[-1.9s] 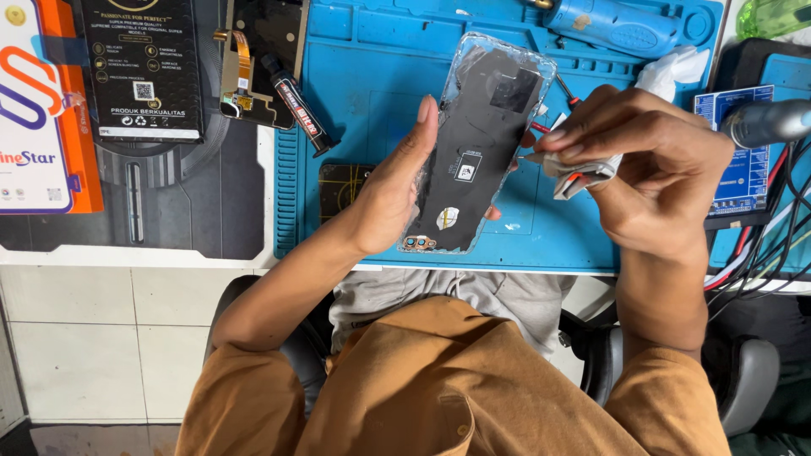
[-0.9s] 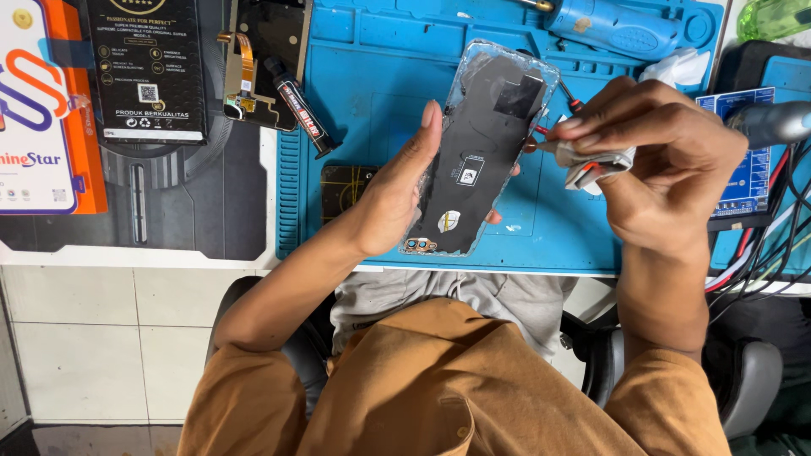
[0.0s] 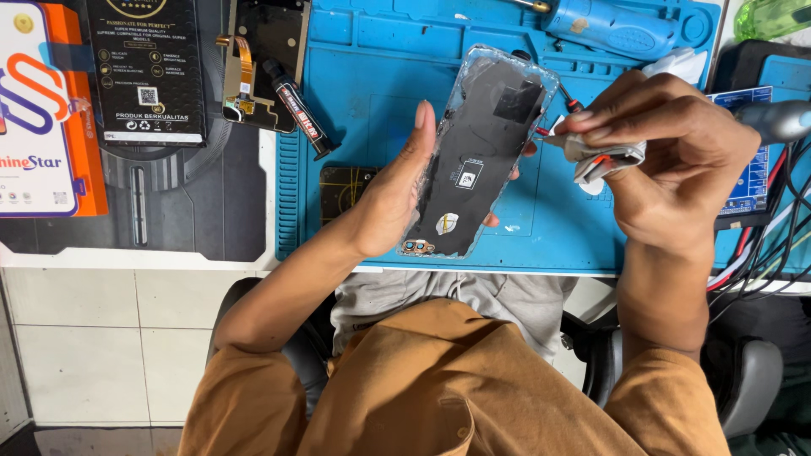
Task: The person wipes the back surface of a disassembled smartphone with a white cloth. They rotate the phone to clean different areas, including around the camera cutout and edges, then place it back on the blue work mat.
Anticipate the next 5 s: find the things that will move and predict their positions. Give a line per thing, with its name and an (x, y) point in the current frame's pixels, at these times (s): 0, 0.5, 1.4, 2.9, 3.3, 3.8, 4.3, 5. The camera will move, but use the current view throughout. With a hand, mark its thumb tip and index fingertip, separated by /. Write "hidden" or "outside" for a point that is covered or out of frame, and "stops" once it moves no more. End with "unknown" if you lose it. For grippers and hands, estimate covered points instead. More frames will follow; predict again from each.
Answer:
phone back cover: (479, 151) (473, 165) (461, 280) (554, 187) (557, 182) stops
crumpled grey glue tube: (603, 157) (786, 57) hidden (573, 162) stops
small white nozzle cap: hidden (522, 182) (540, 205) (625, 248) (619, 239) (618, 230) (618, 227) (625, 200)
left hand: (414, 112)/(513, 125) (400, 112)/(512, 119) (409, 262)/(485, 232) (534, 152)/(578, 174) (538, 146)/(578, 164) (538, 142)/(581, 161) (536, 140)/(580, 159) (537, 142)/(578, 166)
right hand: (595, 141)/(601, 138) (794, 80)/(804, 49) (539, 193)/(528, 177) (603, 232)/(624, 233) (597, 224)/(619, 226) (594, 218)/(619, 218) (593, 211)/(619, 213) (598, 186)/(615, 187)

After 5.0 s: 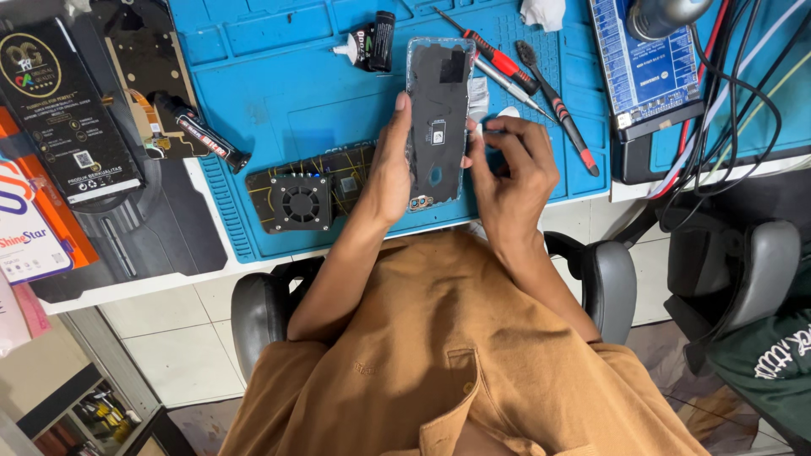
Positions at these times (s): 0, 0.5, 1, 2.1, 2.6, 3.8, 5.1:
phone back cover: (438, 123) (435, 120) (428, 115) (416, 120) (412, 192) (417, 183) (396, 177)
small white nozzle cap: (487, 132) hidden hidden (488, 108) hidden hidden hidden
left hand: (395, 96)/(462, 103) (390, 95)/(456, 94) (383, 92)/(453, 93) (369, 97)/(434, 91) (324, 152)/(423, 88) (343, 147)/(429, 124) (325, 139)/(414, 82)
right hand: (468, 122)/(481, 120) (475, 112)/(483, 116) (469, 96)/(477, 109) (473, 104)/(484, 94) (533, 216)/(546, 73) (481, 271)/(461, 146) (478, 291)/(449, 166)

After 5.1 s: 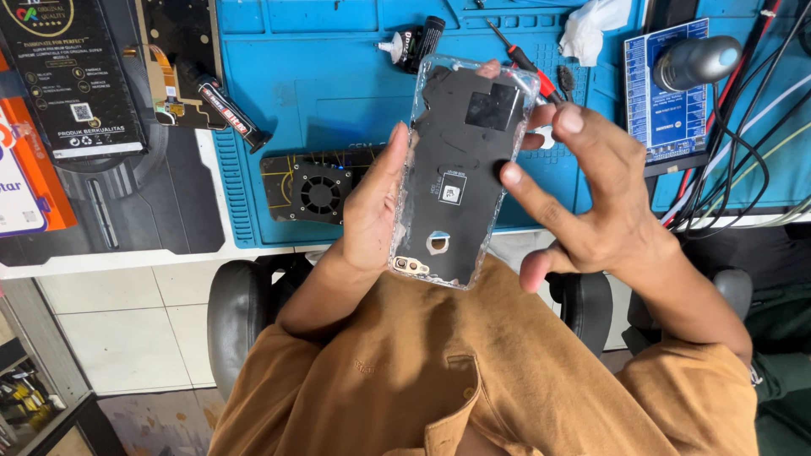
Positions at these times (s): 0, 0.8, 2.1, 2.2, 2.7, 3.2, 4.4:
phone back cover: (461, 171) (470, 172) (468, 171) (463, 165) (427, 135) (391, 127) (376, 142)
left hand: (401, 121)/(494, 79) (406, 126)/(487, 85) (402, 124)/(489, 108) (397, 117)/(490, 110) (362, 109)/(455, 94) (315, 126)/(407, 71) (306, 188)/(368, 102)
right hand: (523, 296)/(508, 169) (534, 329)/(499, 225) (529, 292)/(519, 169) (524, 301)/(508, 185) (516, 322)/(487, 222) (498, 296)/(490, 199) (488, 327)/(465, 234)

